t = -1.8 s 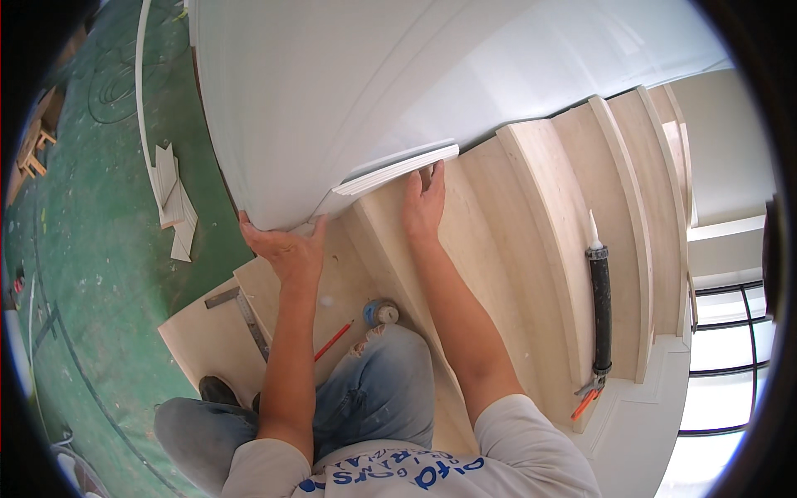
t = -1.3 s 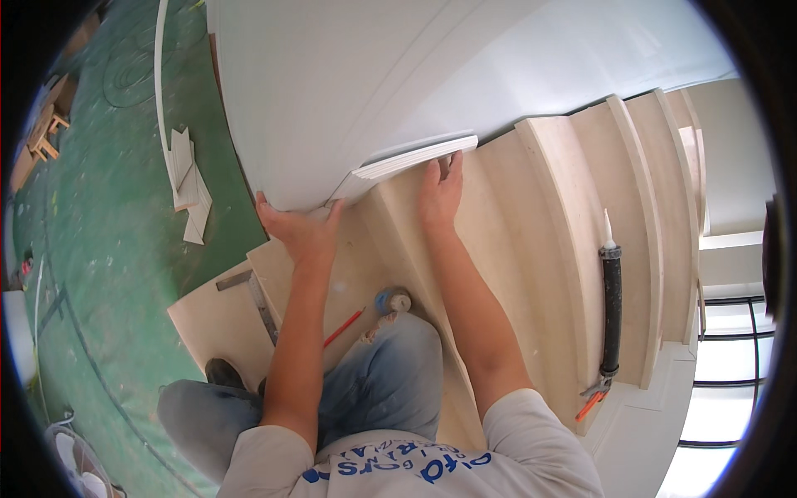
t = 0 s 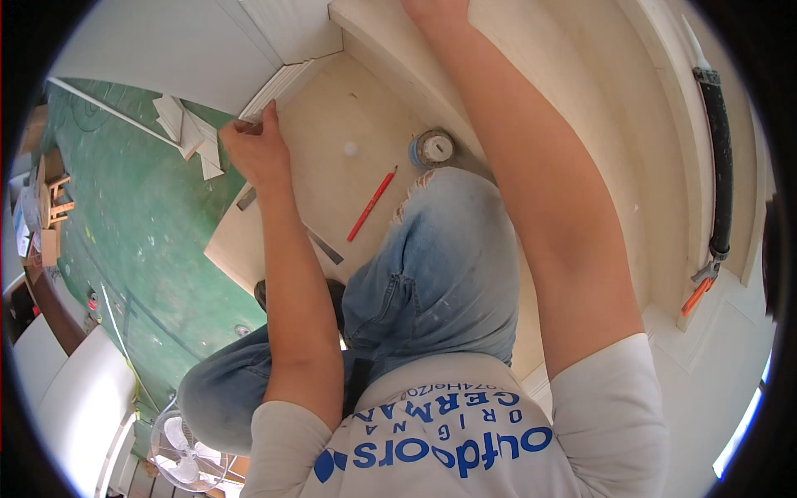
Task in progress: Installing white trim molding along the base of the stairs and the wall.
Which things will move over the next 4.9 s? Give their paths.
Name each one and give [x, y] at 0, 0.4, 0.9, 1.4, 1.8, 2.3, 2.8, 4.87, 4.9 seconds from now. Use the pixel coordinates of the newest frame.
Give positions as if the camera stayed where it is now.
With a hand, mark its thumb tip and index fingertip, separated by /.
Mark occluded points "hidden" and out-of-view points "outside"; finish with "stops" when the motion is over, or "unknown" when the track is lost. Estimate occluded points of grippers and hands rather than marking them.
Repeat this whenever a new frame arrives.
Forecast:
white stepped trim molding: [294, 27] [290, 35] [283, 33] stops
left hand: [275, 105]/[247, 124] [274, 105]/[247, 129] [276, 105]/[244, 128] [276, 107]/[243, 129] [274, 108]/[241, 129] [261, 108]/[242, 130] [245, 118]/[239, 127] stops

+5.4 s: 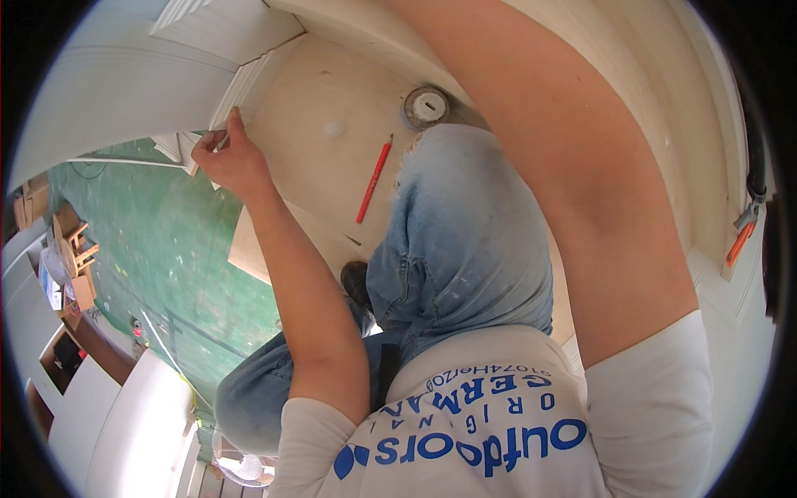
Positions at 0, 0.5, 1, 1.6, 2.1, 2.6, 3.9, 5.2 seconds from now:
white stepped trim molding: [222, 35] [237, 28] [240, 29] [266, 15] [256, 33] [264, 29] stops
left hand: [237, 109]/[215, 135] [233, 105]/[198, 119] [229, 108]/[197, 123] [248, 96]/[217, 100] [227, 124]/[197, 130] [231, 119]/[199, 125] [239, 119]/[224, 131] [233, 123]/[224, 131]
right hand: outside outside outside [316, 41]/[315, 41] [299, 53]/[302, 50] [297, 52]/[305, 39] [294, 57]/[304, 41] [291, 59]/[305, 43]

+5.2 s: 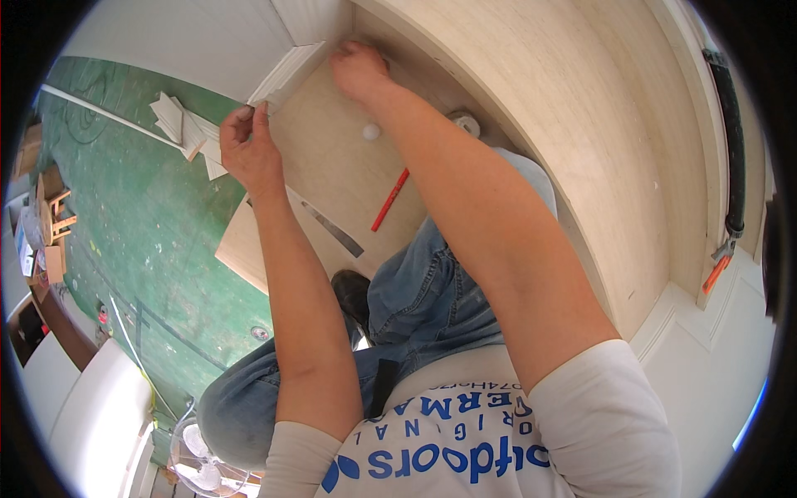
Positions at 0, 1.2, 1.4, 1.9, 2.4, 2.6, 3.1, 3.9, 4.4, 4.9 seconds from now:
white stepped trim molding: [314, 20] [333, 1] [337, 1] outside [345, 1] [338, 5] [327, 8] [300, 11] [295, 13] [286, 13]
left hand: [263, 106]/[250, 112] [286, 95]/[252, 99] [288, 96]/[254, 100] [292, 96]/[254, 100] [296, 91]/[253, 95] [293, 90]/[245, 95] [284, 93]/[259, 108] [274, 92]/[256, 115] [274, 93]/[253, 115] [269, 102]/[246, 114]
right hand: [332, 57]/[345, 45] [317, 74]/[333, 67] [306, 78]/[323, 67] [307, 64]/[327, 63] [308, 62]/[328, 64] [305, 70]/[322, 72] [292, 79]/[312, 70] [296, 81]/[323, 46] [293, 85]/[325, 46] [267, 102]/[299, 69]

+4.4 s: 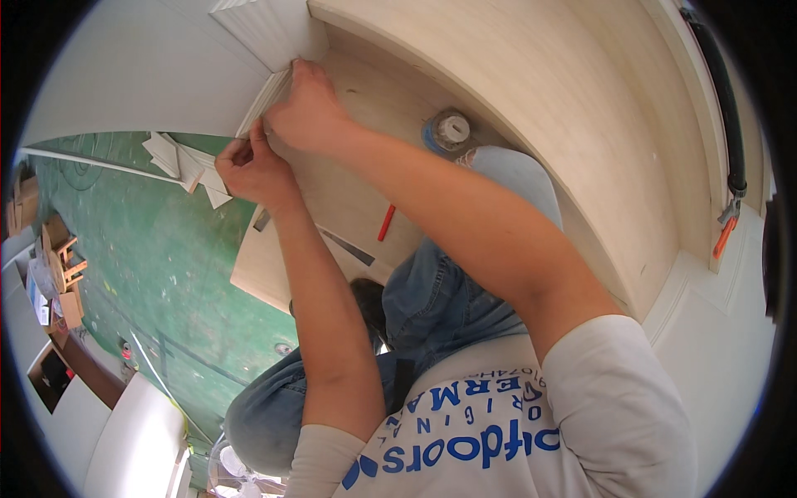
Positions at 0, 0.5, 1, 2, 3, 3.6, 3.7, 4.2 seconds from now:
white stepped trim molding: [267, 37] [257, 39] [257, 36] [204, 61] [204, 63] [249, 49] [256, 46] [261, 20]
left hand: [260, 120]/[245, 145] [257, 130]/[237, 144] [255, 128]/[234, 142] [238, 125]/[223, 158] [239, 127]/[224, 159] [219, 146]/[198, 153] [206, 136]/[181, 148] [219, 75]/[124, 107]
right hand: [277, 110]/[302, 65] [255, 131]/[281, 91] [267, 112]/[290, 81] [192, 265]/[191, 166] [174, 287]/[165, 171] [225, 141]/[216, 96] [251, 90]/[242, 65] [273, 30]/[270, 28]

